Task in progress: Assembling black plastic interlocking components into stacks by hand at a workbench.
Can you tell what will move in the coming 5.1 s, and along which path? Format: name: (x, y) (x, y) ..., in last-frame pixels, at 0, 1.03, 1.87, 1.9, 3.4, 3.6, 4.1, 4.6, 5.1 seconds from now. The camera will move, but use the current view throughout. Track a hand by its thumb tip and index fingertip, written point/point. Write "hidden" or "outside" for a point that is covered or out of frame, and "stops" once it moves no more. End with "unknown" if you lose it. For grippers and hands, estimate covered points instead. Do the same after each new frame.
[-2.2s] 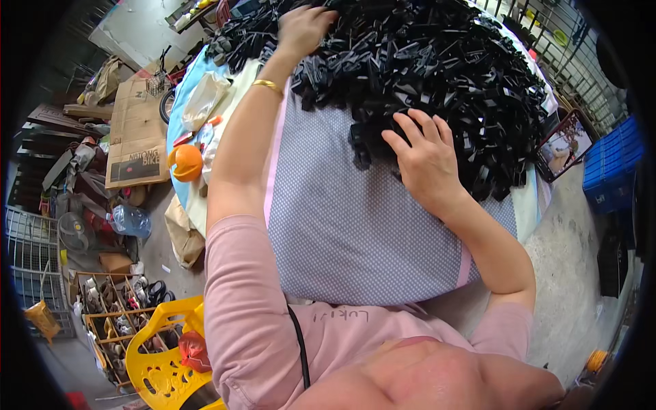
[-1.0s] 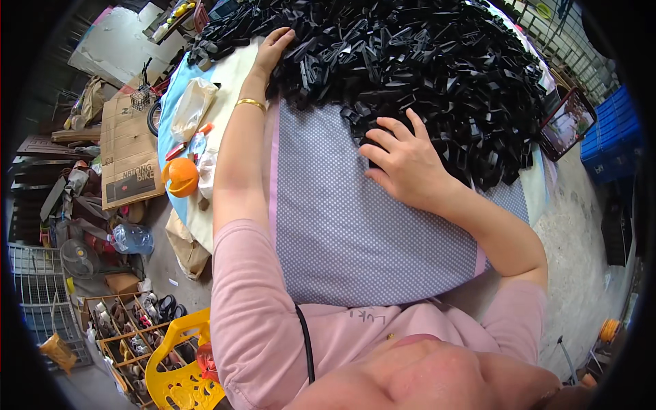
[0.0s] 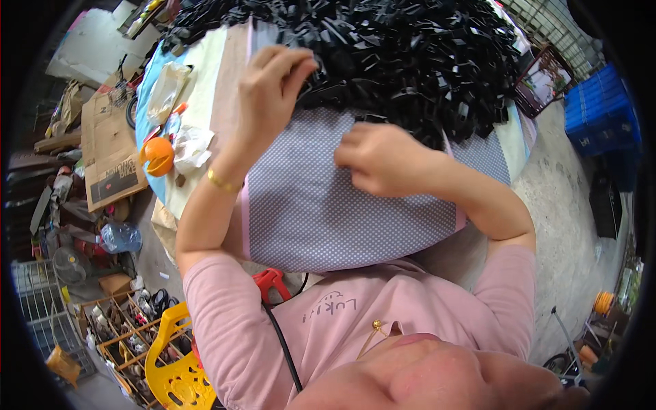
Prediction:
long black plastic housing: hidden (328, 144) (324, 146) (325, 145) (351, 192) stops
long black plastic housing: hidden hidden hidden hidden (305, 109) (317, 140) (320, 145) (323, 138) (329, 146)
small black plastic clip: hidden (370, 152) (353, 139) (354, 139) hidden hidden hidden hidden hidden
small black plastic clip: hidden hidden hidden hidden hidden (355, 149) (354, 143) (359, 117) (350, 142)
left hand: (310, 64)/(308, 57) (339, 169)/(321, 136) (316, 160)/(311, 145) (317, 159)/(312, 145) (295, 116)/(297, 97) (311, 133)/(318, 124) (327, 158)/(330, 129) (314, 145)/(316, 126) (323, 157)/(317, 144)
right hand: (356, 170)/(348, 162) (380, 155)/(373, 141) (361, 146)/(353, 129) (363, 148)/(355, 130) (352, 169)/(339, 157) (360, 153)/(351, 140) (357, 153)/(346, 134) (369, 131)/(360, 113) (361, 151)/(352, 135)

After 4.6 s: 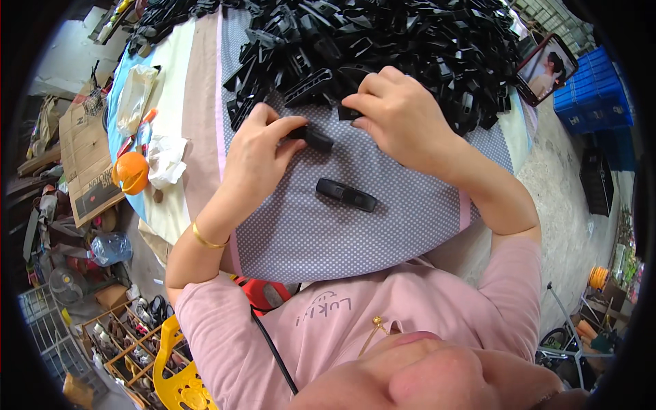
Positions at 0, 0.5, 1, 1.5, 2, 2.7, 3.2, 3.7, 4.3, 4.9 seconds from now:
long black plastic housing: (310, 136) (313, 147) (368, 192) stops
long black plastic housing: (309, 87) (309, 87) (308, 90) (300, 91) (307, 137) (306, 133) (316, 132) (320, 139) (341, 166) (341, 166)
long black plastic housing: hidden hidden hidden hidden hidden hidden hidden hidden (259, 100) (298, 121)
small black plastic clip: (350, 111) (341, 140) hidden hidden hidden hidden hidden hidden hidden hidden
small black plastic clip: hidden hidden hidden hidden (328, 118) (335, 125) (341, 120) (337, 136) hidden hidden
left hand: (300, 145)/(300, 123) (311, 158)/(303, 143) (303, 120)/(299, 89) (288, 117)/(284, 82) (311, 149)/(311, 125) (294, 136)/(295, 115) (308, 144)/(302, 130) (321, 149)/(316, 133) (264, 114)/(254, 89) (288, 133)/(287, 110)
right hand: (361, 126)/(351, 107) (354, 149)/(343, 132) (352, 124)/(346, 100) (369, 119)/(357, 106) (344, 126)/(332, 103) (347, 137)/(335, 117) (353, 128)/(342, 111) (352, 142)/(337, 123) (343, 120)/(327, 110) (351, 122)/(337, 113)

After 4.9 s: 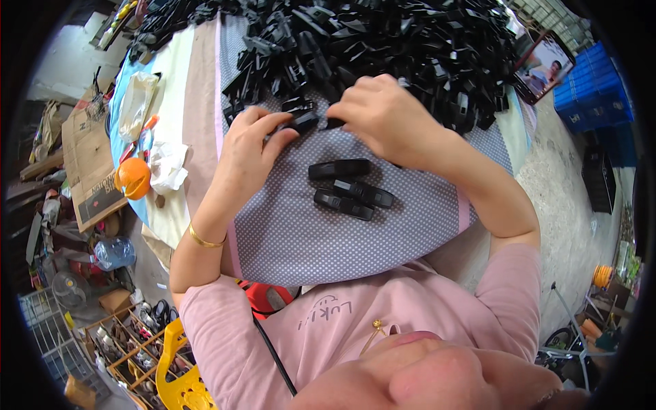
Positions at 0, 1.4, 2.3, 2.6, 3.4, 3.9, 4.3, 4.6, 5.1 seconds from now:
long black plastic housing: (297, 125) (312, 140) (315, 147) (331, 167) (336, 173) stops
long black plastic housing: hidden hidden hidden hidden (301, 139) (305, 141) (317, 135) (318, 135) (338, 154)
small black plastic clip: (335, 122) (338, 130) (336, 145) hidden hidden hidden hidden hidden hidden
small black plastic clip: hidden hidden hidden hidden (340, 111) (347, 127) (344, 119) (337, 130) hidden
left hand: (288, 137)/(287, 114) (309, 153)/(305, 134) (314, 158)/(314, 141) (324, 176)/(322, 158) (290, 114)/(291, 114) (303, 155)/(304, 136) (306, 155)/(305, 134) (309, 154)/(309, 134) (317, 162)/(319, 146)
right hand: (350, 126)/(336, 117) (355, 135)/(350, 118) (353, 148)/(347, 135) (347, 153)/(340, 129) (331, 131)/(323, 106) (352, 138)/(344, 119) (355, 125)/(351, 110) (346, 140)/(343, 124) (346, 111)/(350, 93)

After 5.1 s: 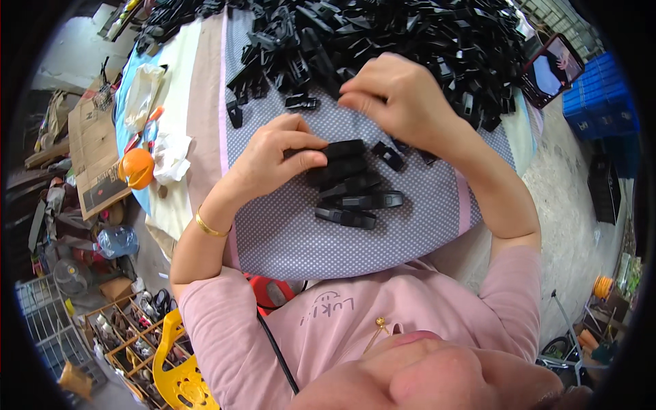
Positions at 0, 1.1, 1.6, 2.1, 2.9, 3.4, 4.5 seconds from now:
long black plastic housing: hidden (343, 127) (326, 134) (323, 132) (325, 123) (338, 150) (338, 150)
small black plastic clip: hidden (357, 95) (355, 124) (340, 122) (356, 115) hidden hidden
left hand: (317, 158)/(319, 142) (328, 133)/(326, 115) (333, 142)/(333, 117) (317, 126)/(323, 107) (320, 133)/(317, 116) (327, 132)/(329, 113) (319, 130)/(318, 110)
right hand: (346, 108)/(351, 90) (367, 91)/(360, 84) (365, 128)/(342, 109) (343, 137)/(326, 110) (363, 121)/(356, 106) (353, 111)/(350, 90) (347, 101)/(334, 70)

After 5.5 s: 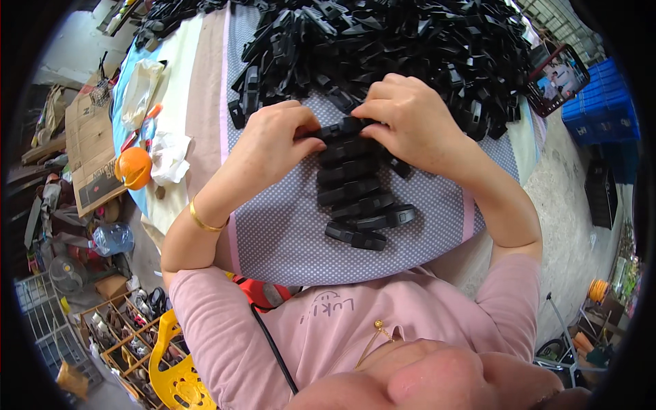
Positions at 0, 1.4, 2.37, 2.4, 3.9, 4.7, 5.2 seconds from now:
long black plastic housing: (333, 131) (332, 134) (339, 155) stops
long black plastic housing: hidden hidden (340, 112) (342, 115) (327, 124) (330, 141) (330, 141)
small black plastic clip: hidden hidden (360, 96) (360, 95) (342, 120) hidden hidden
left hand: (317, 144)/(310, 130) (309, 143)/(306, 129) (329, 121)/(335, 107) (332, 125)/(337, 110) (323, 130)/(321, 117) (295, 90)/(283, 78) (269, 88)/(269, 79)
right hand: (367, 129)/(360, 115) (361, 129)/(358, 114) (371, 111)/(367, 88) (369, 108)/(365, 85) (353, 126)/(344, 112) (361, 115)/(364, 102) (347, 128)/(327, 108)

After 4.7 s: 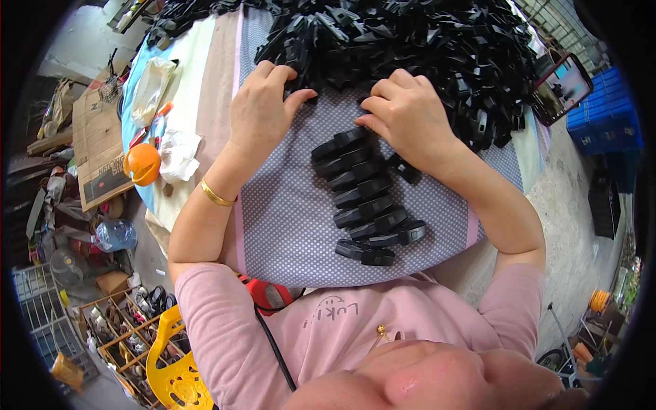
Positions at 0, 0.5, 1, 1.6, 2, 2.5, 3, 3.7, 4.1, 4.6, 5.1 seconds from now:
long black plastic housing: (339, 145) (339, 145) (339, 145) (339, 145) (339, 145) (339, 145) (340, 156) (350, 167) stops
long black plastic housing: hidden hidden hidden hidden (295, 75) (347, 123) (322, 129) (341, 129) (352, 150) stops
long black plastic housing: hidden hidden hidden hidden hidden hidden hidden hidden hidden (271, 62) (320, 106)
small black plastic clip: hidden (350, 120) (363, 113) (362, 119) (370, 108) (367, 105) (366, 148) (361, 127) hidden hidden hidden
left hand: (304, 94)/(293, 82) (279, 91)/(280, 82) (281, 93)/(283, 77) (289, 95)/(287, 70) (286, 109)/(294, 84) (315, 140)/(338, 126) (311, 131)/(330, 109) (328, 139)/(325, 126) (326, 125)/(324, 112) (278, 68)/(273, 43) (311, 91)/(325, 90)
right hand: (369, 120)/(372, 108) (355, 132)/(337, 112) (378, 122)/(367, 104) (380, 124)/(368, 115) (384, 114)/(373, 101) (372, 115)/(360, 94) (373, 155)/(352, 138) (374, 131)/(361, 115) (358, 125)/(347, 105) (349, 116)/(339, 106) (361, 114)/(359, 103)

